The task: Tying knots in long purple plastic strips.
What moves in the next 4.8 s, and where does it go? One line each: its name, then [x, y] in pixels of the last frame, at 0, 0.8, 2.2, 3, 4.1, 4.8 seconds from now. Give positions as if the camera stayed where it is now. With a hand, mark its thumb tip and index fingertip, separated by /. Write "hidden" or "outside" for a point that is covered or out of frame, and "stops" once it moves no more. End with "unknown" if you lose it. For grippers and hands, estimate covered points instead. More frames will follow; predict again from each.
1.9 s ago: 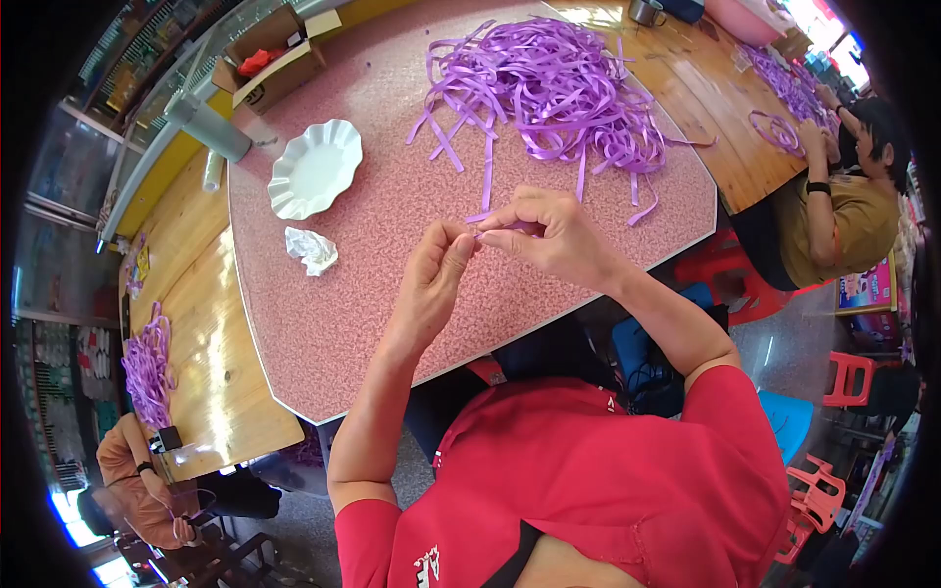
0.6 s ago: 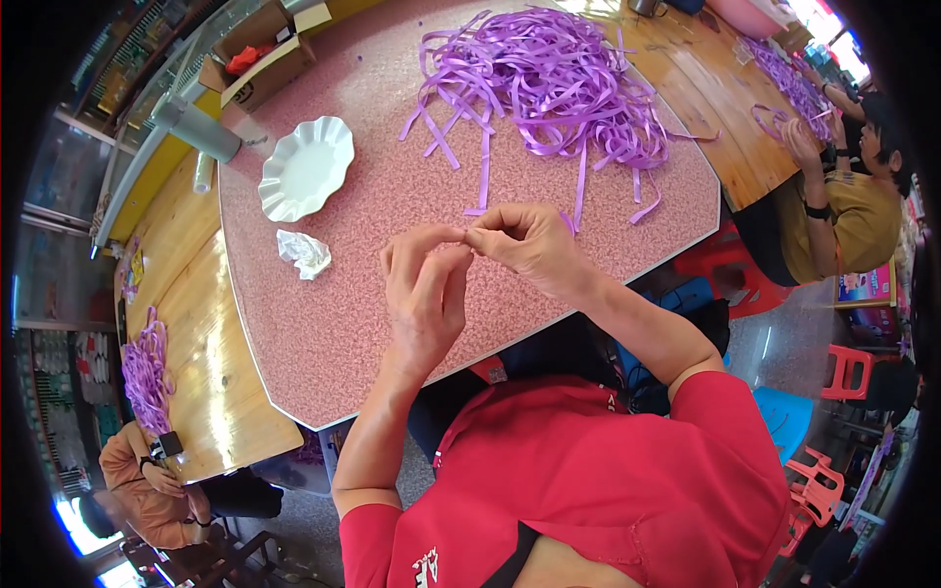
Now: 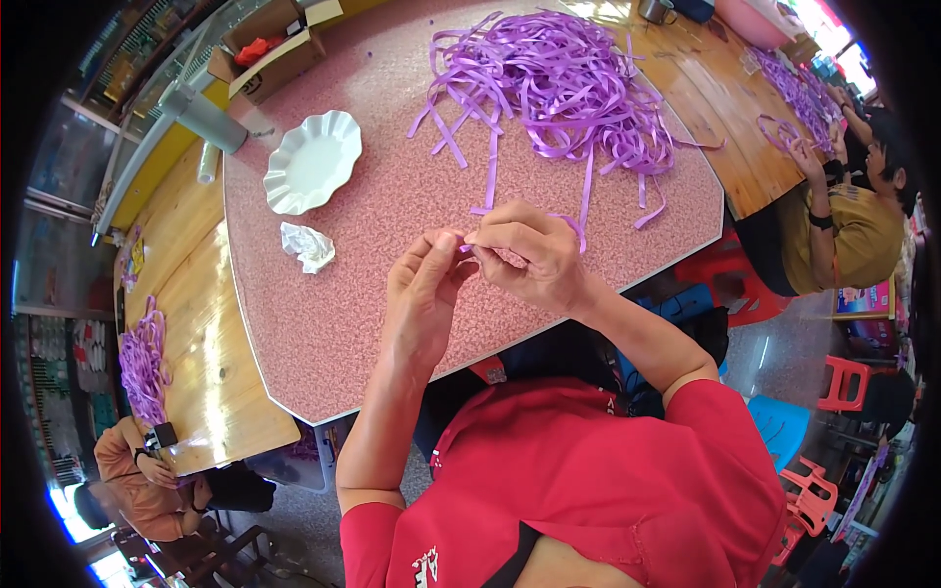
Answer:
purple plastic strip: [478, 235] [473, 235] [514, 237] [514, 238] [526, 222] [576, 246]
left hand: [445, 238]/[460, 234] [468, 248]/[463, 246] [467, 254]/[457, 247] [473, 256]/[464, 249] [481, 297]/[468, 296] [565, 289]/[571, 263]
right hand: [483, 249]/[477, 240] [479, 240]/[478, 238] [486, 253]/[475, 243] [488, 246]/[480, 239] [487, 290]/[491, 284] [598, 179]/[574, 191]

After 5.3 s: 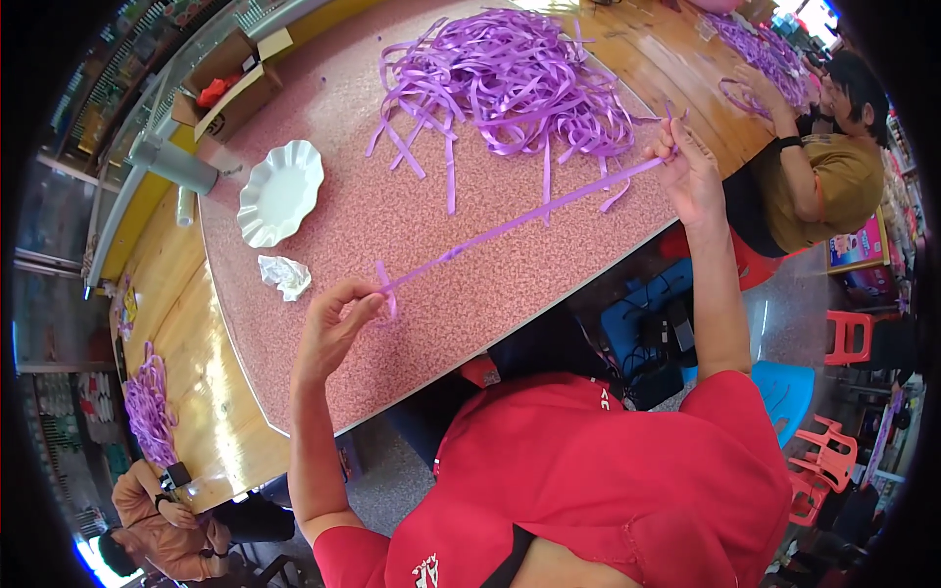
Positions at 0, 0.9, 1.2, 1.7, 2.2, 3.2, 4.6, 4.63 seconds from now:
purple plastic strip: [522, 219] [466, 255] [529, 239] [530, 234] stops
left hand: [382, 304]/[384, 303] [400, 284]/[406, 283] [414, 278]/[422, 282] [365, 256]/[412, 276] [410, 261]/[423, 273] [421, 273]/[411, 267] [409, 270]/[417, 255] [413, 271]/[419, 255]
right hand: [682, 125]/[664, 123] [486, 267]/[478, 257] [426, 298]/[412, 284] [431, 273]/[418, 264] [438, 267]/[430, 257] [437, 266]/[438, 266] [438, 265]/[430, 262] [437, 264]/[431, 259]

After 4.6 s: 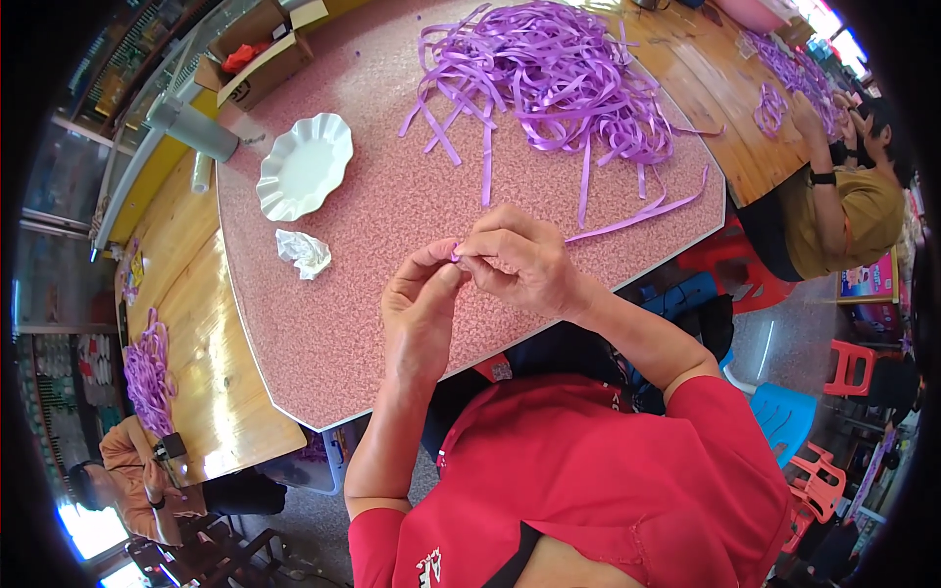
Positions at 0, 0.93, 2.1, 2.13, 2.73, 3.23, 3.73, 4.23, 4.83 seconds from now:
purple plastic strip: [576, 237] [572, 237] [587, 235] [588, 235] [591, 233] [584, 235] [494, 297] [528, 256] [496, 267]
left hand: [444, 262]/[451, 245] [451, 252]/[427, 244] [456, 259]/[444, 255] [458, 259]/[444, 255] [457, 264]/[443, 256] [455, 296]/[451, 285] [389, 336]/[372, 315] [510, 288]/[517, 246] [373, 310]/[374, 305]
right hand: [470, 257]/[465, 252] [465, 243]/[461, 249] [477, 255]/[468, 245] [477, 255]/[469, 245] [480, 255]/[469, 247] [475, 284]/[480, 277] [494, 266]/[489, 254] [545, 264]/[539, 249] [592, 256]/[586, 248]

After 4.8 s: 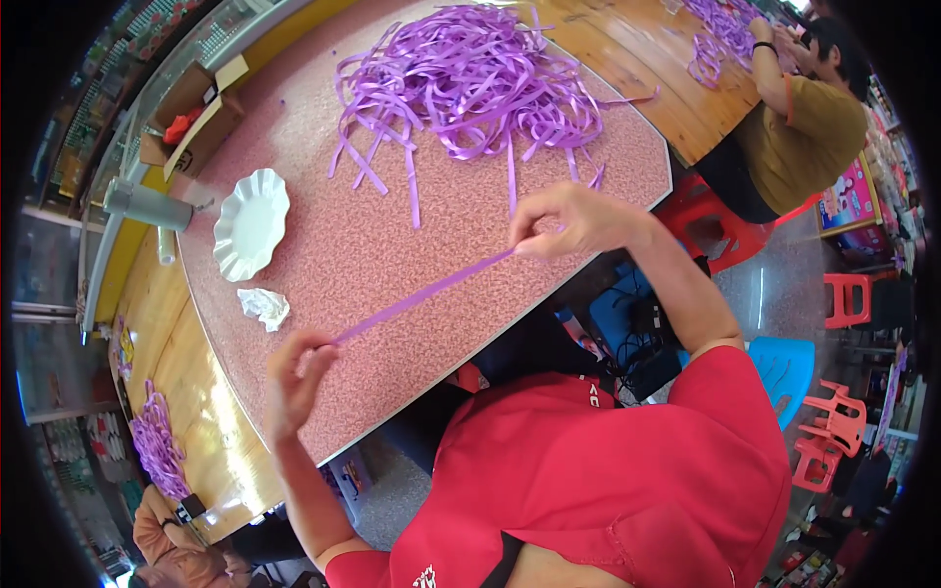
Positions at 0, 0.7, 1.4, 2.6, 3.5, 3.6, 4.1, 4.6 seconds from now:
purple plastic strip: [434, 288] [402, 279] [386, 301] [453, 241] [415, 296] [417, 295] [411, 291] [420, 294]
left hand: [332, 350]/[333, 346] [234, 398]/[239, 395] [556, 299]/[541, 230] [280, 330]/[292, 295] [383, 293]/[393, 275] [389, 293]/[397, 286] [408, 298]/[404, 310] [406, 279]/[393, 272]
right hand: [525, 256]/[521, 249] [581, 181]/[576, 181] [550, 225]/[534, 224] [712, 135]/[699, 131] [402, 282]/[384, 277] [394, 287]/[377, 279] [399, 298]/[383, 285] [402, 280]/[386, 271]

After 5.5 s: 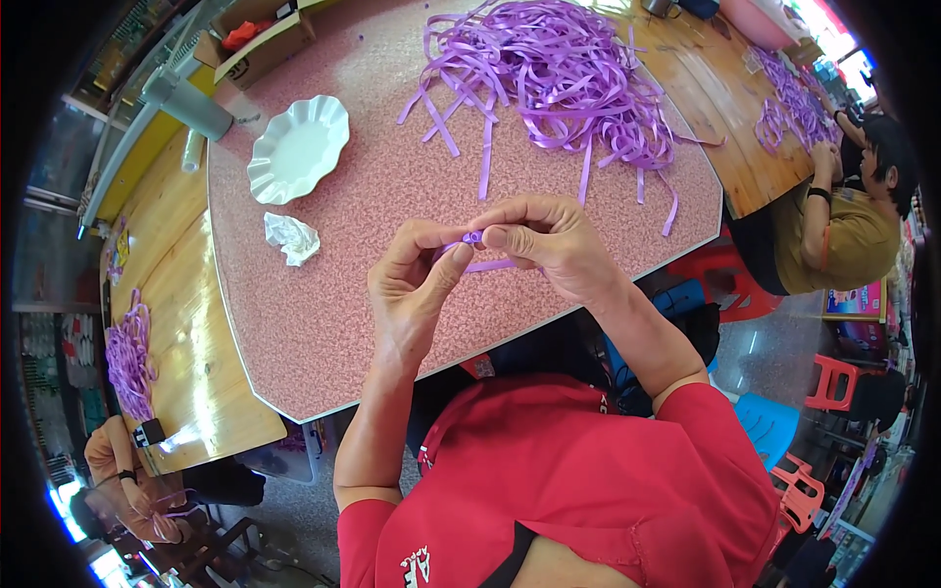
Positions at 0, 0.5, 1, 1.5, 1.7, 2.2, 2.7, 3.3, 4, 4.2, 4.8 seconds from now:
purple plastic strip: [491, 263] [495, 265] [482, 253] [496, 236] [504, 237] [506, 247] [498, 256] [495, 255] [492, 254] [492, 258] [479, 249]
left hand: [466, 250]/[464, 237] [472, 256]/[472, 245] [481, 264]/[473, 258] [478, 247]/[475, 237] [483, 249]/[478, 237] [482, 250]/[480, 242] [465, 260]/[462, 254] [454, 247]/[461, 249] [474, 266]/[474, 256] [474, 268]/[474, 255] [464, 270]/[467, 269]
right hand: [487, 235]/[474, 227] [496, 243]/[484, 234] [497, 257]/[486, 249] [497, 244]/[486, 220] [503, 254]/[492, 230] [502, 258]/[494, 239] [484, 271]/[476, 255] [482, 262]/[478, 242] [491, 269]/[493, 249] [490, 275]/[493, 257] [487, 279]/[486, 271]

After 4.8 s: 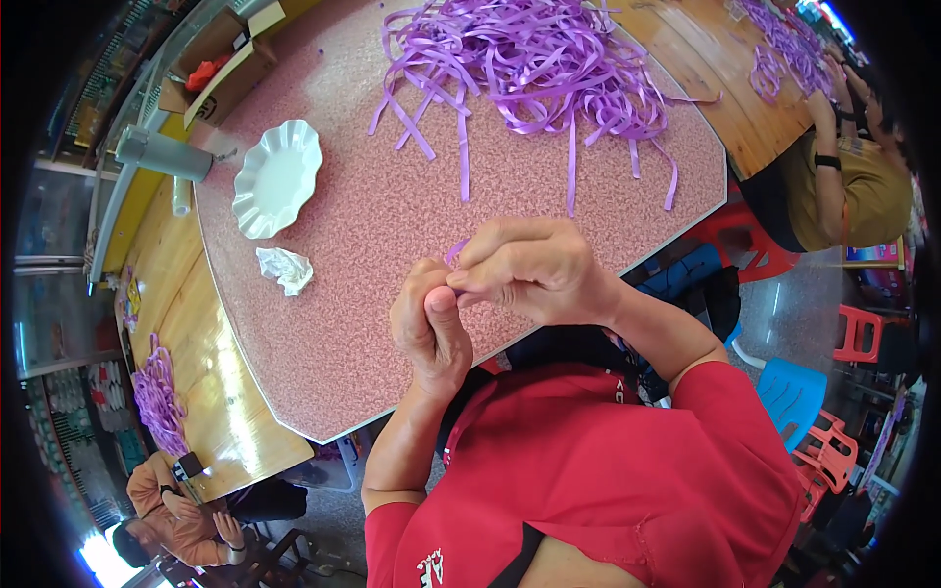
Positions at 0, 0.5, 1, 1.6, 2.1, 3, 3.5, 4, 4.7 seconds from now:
purple plastic strip: [459, 265] [470, 271] [481, 279] [467, 265] [461, 252] [472, 290] [495, 257] [548, 235] [520, 237]
left hand: [445, 290]/[452, 284] [445, 278]/[455, 267] [453, 285]/[455, 272] [465, 297]/[469, 282] [456, 270]/[468, 265] [487, 317]/[467, 300] [488, 325]/[481, 312] [461, 291]/[467, 282] [457, 293]/[462, 283]
right hand: [471, 295]/[466, 290] [467, 288]/[455, 263] [478, 295]/[467, 273] [480, 298]/[467, 286] [478, 275]/[467, 267] [489, 316]/[480, 297] [499, 315]/[491, 308] [477, 302]/[471, 287] [483, 297]/[475, 286]

